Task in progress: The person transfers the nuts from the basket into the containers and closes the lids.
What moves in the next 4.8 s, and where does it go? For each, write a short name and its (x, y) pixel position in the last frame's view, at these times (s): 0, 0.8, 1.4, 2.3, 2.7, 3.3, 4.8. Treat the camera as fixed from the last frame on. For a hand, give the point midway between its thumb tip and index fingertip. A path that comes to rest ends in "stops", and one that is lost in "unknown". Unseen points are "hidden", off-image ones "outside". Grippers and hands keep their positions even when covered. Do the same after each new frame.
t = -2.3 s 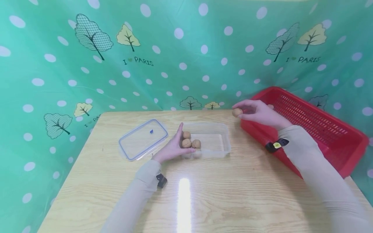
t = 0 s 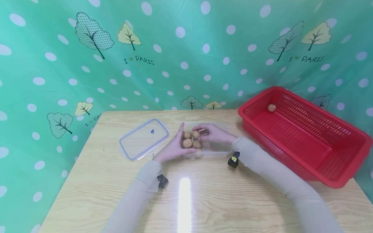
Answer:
right hand: (194, 136) (197, 136) (201, 136) (222, 134) (232, 128) (248, 120) (269, 109)

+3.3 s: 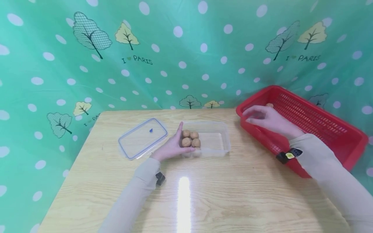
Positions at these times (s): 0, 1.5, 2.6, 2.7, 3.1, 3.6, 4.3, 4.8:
brown walnut: (269, 106) (268, 107) (269, 107) (269, 108) (266, 109) (261, 114) (262, 113) (263, 107)
right hand: (245, 119) (267, 108) (268, 110) (269, 111) (269, 113) (261, 115) (261, 113) (263, 108)

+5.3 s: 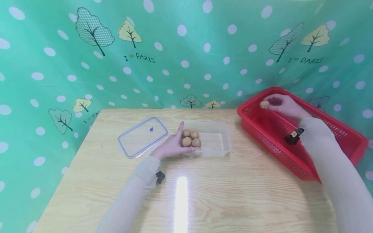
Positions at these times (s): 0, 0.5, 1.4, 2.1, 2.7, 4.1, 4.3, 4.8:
brown walnut: (265, 104) (261, 105) (239, 119) (216, 136) (206, 145) (207, 148) stops
left hand: (186, 135) (186, 135) (186, 135) (187, 135) (187, 135) (183, 135) (176, 134) (157, 134)
right hand: (264, 104) (261, 105) (237, 119) (214, 136) (204, 146) (201, 141) (196, 139) (183, 133)

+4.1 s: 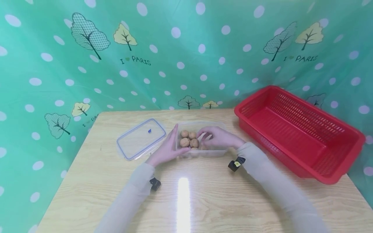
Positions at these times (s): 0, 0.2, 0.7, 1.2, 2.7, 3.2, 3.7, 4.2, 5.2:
clear lid with blue rim: (142, 139) (142, 139) (142, 139) (142, 139) (138, 136) (135, 136) (133, 130) (145, 128) (180, 129)
left hand: (180, 135) (174, 135) (154, 135) (125, 137) (114, 146) (108, 143) (104, 133) (117, 129) (151, 130)
right hand: (198, 142) (193, 139) (180, 134) (170, 128) (152, 122) (153, 123) (153, 118) (168, 118) (201, 121)

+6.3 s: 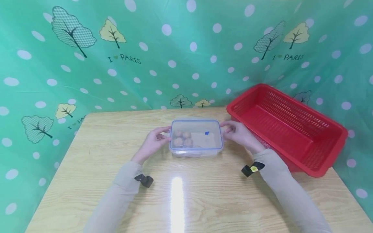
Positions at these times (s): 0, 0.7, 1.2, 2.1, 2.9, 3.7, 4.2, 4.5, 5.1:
clear lid with blue rim: (196, 135) (196, 136) (194, 135) (188, 133) stops
clear plastic container: (196, 140) (196, 141) (194, 140) (188, 137) stops
left hand: (168, 134) (168, 135) (165, 135) (160, 133) (159, 135) (160, 137) (160, 136) (164, 129) (175, 125)
right hand: (221, 131) (220, 133) (216, 130) (209, 127) stops

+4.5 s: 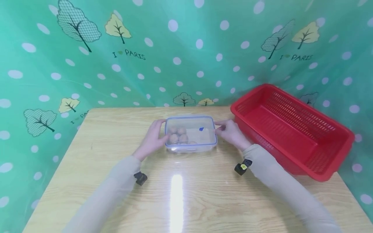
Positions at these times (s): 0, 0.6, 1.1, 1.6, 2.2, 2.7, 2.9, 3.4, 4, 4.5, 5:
left hand: (167, 127) (179, 123) (180, 123) (180, 123) (178, 122) (178, 121) (178, 121) (179, 122) stops
right hand: (213, 127) (212, 126) (192, 122) (188, 123) stops

